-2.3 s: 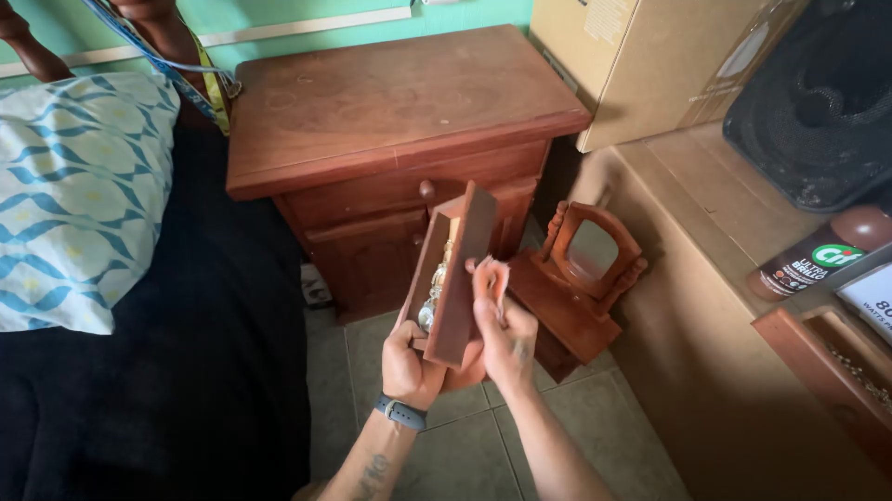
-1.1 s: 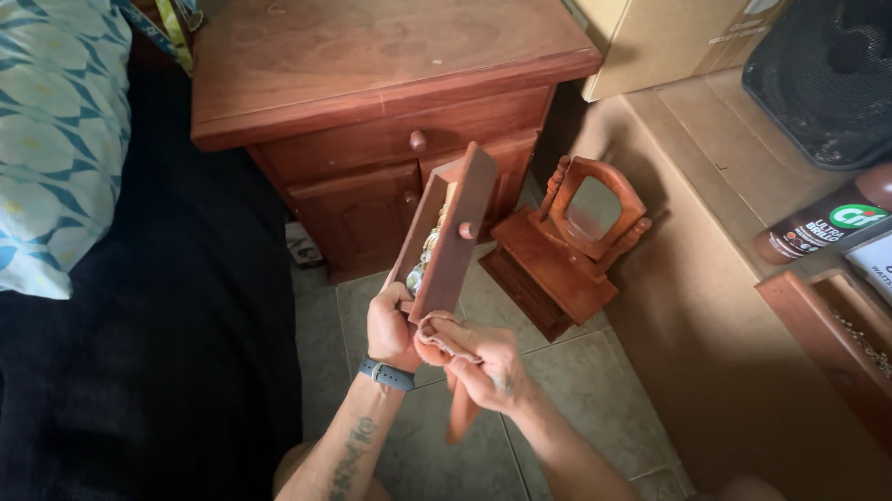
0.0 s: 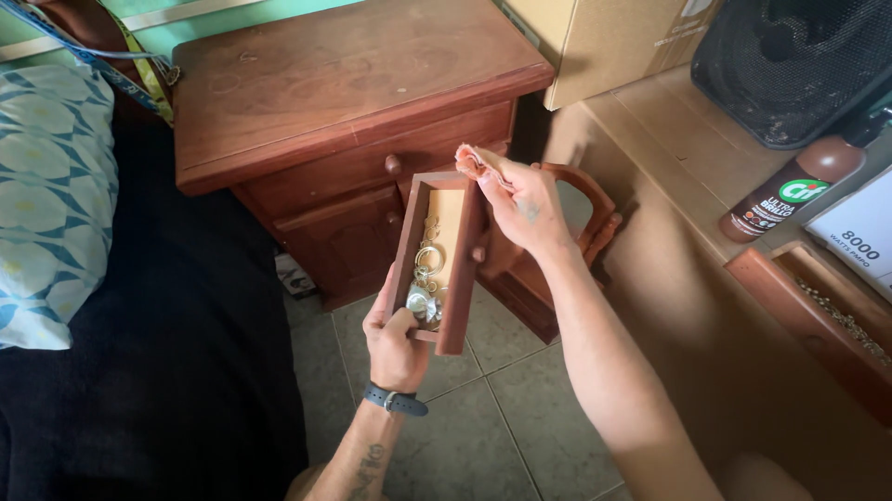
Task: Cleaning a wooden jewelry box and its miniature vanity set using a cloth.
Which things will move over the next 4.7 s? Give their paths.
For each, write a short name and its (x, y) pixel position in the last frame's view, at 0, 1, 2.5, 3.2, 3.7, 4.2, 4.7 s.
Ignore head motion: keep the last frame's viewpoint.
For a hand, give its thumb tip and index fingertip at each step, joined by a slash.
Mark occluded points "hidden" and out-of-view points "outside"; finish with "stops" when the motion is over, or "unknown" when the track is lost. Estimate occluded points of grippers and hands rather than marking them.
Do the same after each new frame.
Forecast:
wooden drawer with hoop earrings and pouch: (439, 262) (420, 249) (440, 262) (434, 257) (450, 263) (451, 266) (460, 275)
orange cloth: (474, 164) (425, 295) (484, 246) (479, 258) (492, 281) (492, 261) (515, 210)
small silver pouch: (422, 305) (388, 290) (415, 302) (424, 301) (436, 307) (438, 309) (439, 318)
left hand: (413, 318)/(404, 259) (381, 309)/(375, 319) (402, 315)/(398, 256) (407, 314)/(395, 261) (418, 318)/(406, 262) (420, 318)/(412, 264) (427, 325)/(423, 267)
right hand: (481, 171)/(470, 149) (436, 303)/(427, 323) (471, 256)/(477, 245) (476, 253)/(479, 232) (496, 237)/(495, 256) (486, 215)/(500, 198) (520, 169)/(504, 181)

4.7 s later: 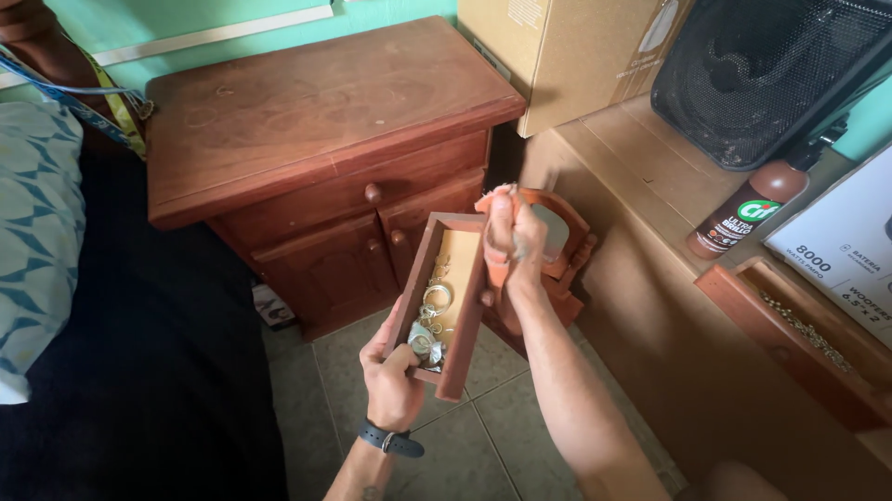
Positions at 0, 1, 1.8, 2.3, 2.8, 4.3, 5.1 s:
wooden drawer with hoop earrings and pouch: (445, 302) (416, 313) (377, 309) (381, 306) (391, 276) (391, 298) (402, 300)
orange cloth: (496, 237) (481, 242) (453, 250) (465, 294) (457, 283) (406, 418) (468, 328)
small silver pouch: (425, 347) (386, 331) (359, 326) (338, 323) hidden hidden hidden
left hand: (413, 354)/(408, 296) (368, 337)/(378, 330) (308, 289)/(308, 321) (294, 292)/(300, 330) (320, 303)/(326, 323) (307, 308)/(319, 323) (291, 282)/(309, 302)
right hand: (499, 197)/(484, 209) (449, 226)/(485, 234) (422, 237)/(459, 238) (461, 213)/(455, 241) (342, 351)/(341, 312) (431, 372)/(408, 348) (496, 255)/(480, 245)

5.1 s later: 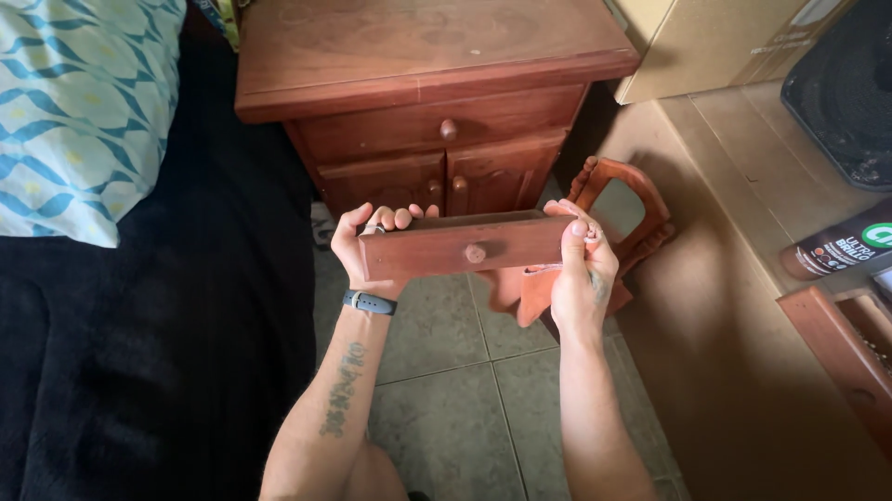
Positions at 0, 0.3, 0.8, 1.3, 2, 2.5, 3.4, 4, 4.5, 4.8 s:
wooden drawer with hoop earrings and pouch: (468, 245) (465, 244) (459, 242) (465, 238) (459, 229) (471, 253) (485, 276) (467, 282) (489, 358) (494, 355)
orange cloth: (530, 288) (525, 289) (524, 283) (512, 282) (530, 273) (593, 248) (612, 260) (625, 270) (591, 249) (488, 310)
small silver pouch: hidden hidden hidden (404, 230) (394, 225) (400, 267) (413, 293) (399, 282) (446, 298) (454, 299)
left hand: (363, 205)/(377, 228) (370, 203)/(380, 223) (372, 217)/(374, 232) (361, 213)/(382, 204) (456, 282)/(464, 248) (450, 300)/(439, 198) (391, 273)/(444, 215) (423, 318)/(444, 222) (447, 376)/(484, 349) (445, 375)/(482, 359)
right hand: (579, 219)/(561, 205) (582, 220)/(557, 207) (568, 213)/(549, 201) (570, 213)/(552, 207) (588, 247)/(574, 224) (630, 274)/(598, 260) (659, 278)/(610, 256) (705, 239)/(680, 240) (466, 332)/(453, 298) (487, 309)/(492, 311)

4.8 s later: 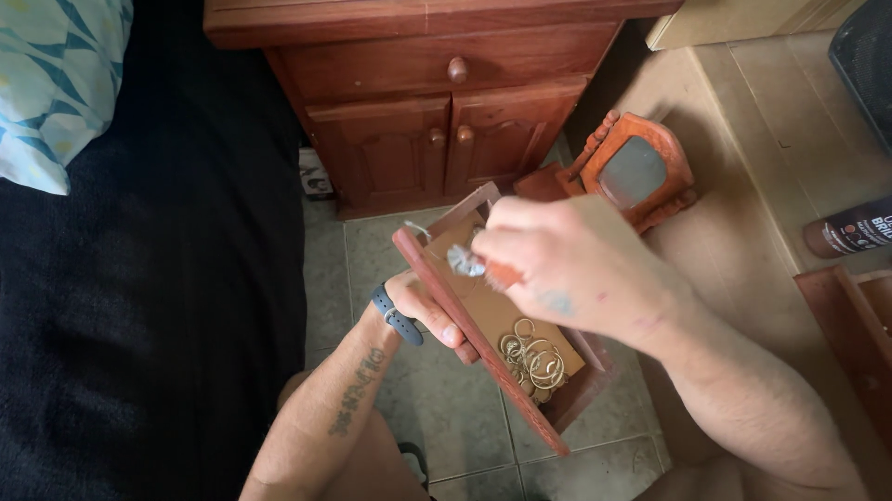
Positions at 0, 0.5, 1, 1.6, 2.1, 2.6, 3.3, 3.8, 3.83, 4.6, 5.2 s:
wooden drawer with hoop earrings and pouch: (502, 320) (498, 303) (432, 184) (425, 176) (435, 189) (436, 196) (428, 192) (432, 198) (428, 197) (430, 193) (462, 205)
orange cloth: (505, 274) (585, 252) (662, 203) (464, 226) (508, 207) (504, 150) (460, 184) (497, 162) (465, 170) (492, 212) (531, 226)
small silver pouch: (467, 260) (509, 219) (404, 172) (395, 170) (410, 182) (411, 183) (409, 184) (408, 185) (407, 187) (404, 186) (451, 210)
left hand: (450, 339)/(488, 323) (441, 322)/(481, 306) (414, 223)/(421, 191) (442, 210)/(443, 180) (454, 223)/(456, 195) (454, 220)/(454, 184) (433, 216)/(440, 198) (450, 221)/(446, 191) (448, 223)/(446, 193) (444, 224)/(453, 214) (502, 255)/(500, 227)
right hand: (503, 273)/(509, 276) (533, 228)/(513, 211) (678, 177)/(725, 172) (492, 181)/(483, 167) (512, 144)/(523, 138) (494, 196)/(511, 151) (483, 208)/(482, 168) (501, 194)/(500, 154) (498, 195)/(495, 157) (506, 191)/(509, 152) (551, 158)/(565, 130)

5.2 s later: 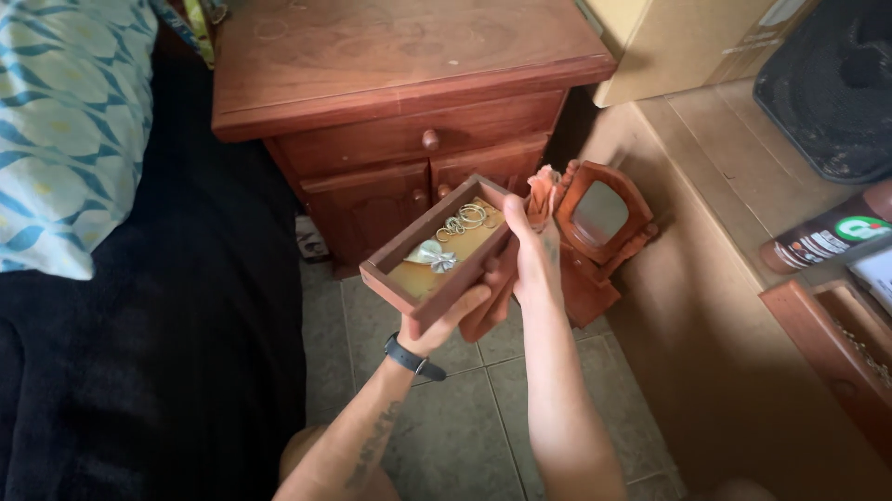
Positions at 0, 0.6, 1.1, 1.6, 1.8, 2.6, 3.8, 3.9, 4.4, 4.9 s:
wooden drawer with hoop earrings and pouch: (443, 250) (497, 251) (455, 233) (454, 235) (460, 244) (459, 234) (499, 268) (519, 268) (745, 352) outside
orange cloth: (509, 264) (560, 173) (502, 273) (492, 300) (502, 292) (559, 308) (591, 269) (624, 306) (812, 451) outside
small silver pouch: (433, 256) (489, 267) (453, 261) (457, 269) (466, 277) (445, 262) (470, 272) (491, 268) (741, 330) outside
left hand: (483, 293)/(480, 267) (462, 295)/(456, 231) (438, 289)/(414, 231) (444, 296)/(417, 239) (450, 300)/(428, 244) (427, 286)/(425, 229) (433, 285)/(472, 242) (450, 277)/(493, 239) (693, 285)/(722, 298) (820, 320)/(836, 278)
right hand: (516, 202)/(529, 177) (547, 178)/(555, 156) (483, 309)/(487, 303) (480, 323)/(488, 325) (480, 311)/(486, 303) (578, 299)/(576, 287) (607, 260)/(605, 240) (656, 261)/(604, 264) (839, 443)/(876, 401) outside

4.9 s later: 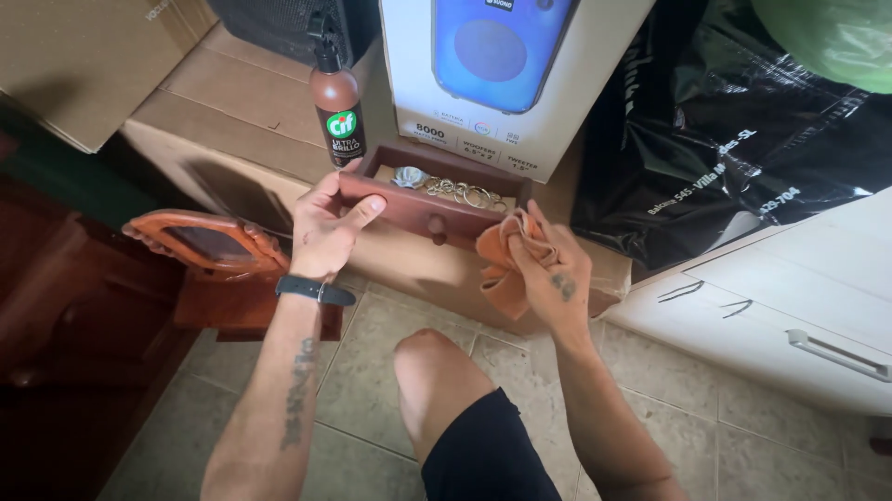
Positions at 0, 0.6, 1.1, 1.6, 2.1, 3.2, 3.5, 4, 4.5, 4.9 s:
wooden drawer with hoop earrings and pouch: (435, 199) (432, 194) (438, 184) (452, 181) stops
orange cloth: (510, 259) (497, 255) (506, 248) (490, 295) (321, 362) (396, 428) (385, 425) (353, 428) (342, 363) (243, 409)
small silver pouch: (408, 177) (406, 173) (410, 161) (432, 160) stops
wooden drawer with small jewelry: hidden hidden hidden hidden hidden (285, 335) (280, 335) (275, 348) (219, 393) (110, 414)
left hand: (382, 201)/(368, 161) (390, 206)/(358, 165) (396, 200)/(363, 167) (373, 244)/(334, 209) (297, 334)/(295, 332) (285, 348)/(282, 349) (282, 337)/(277, 352) (279, 359)/(272, 354) (208, 411)/(208, 402) (89, 448)/(83, 442)
right hand: (513, 239)/(530, 204) (498, 245)/(521, 204) (513, 244)/(524, 217) (498, 282)/(504, 239) (344, 370)/(360, 375) (413, 438)/(411, 415) (396, 442)/(400, 413) (375, 438)/(397, 434) (340, 338)/(345, 354) (214, 359)/(223, 351)

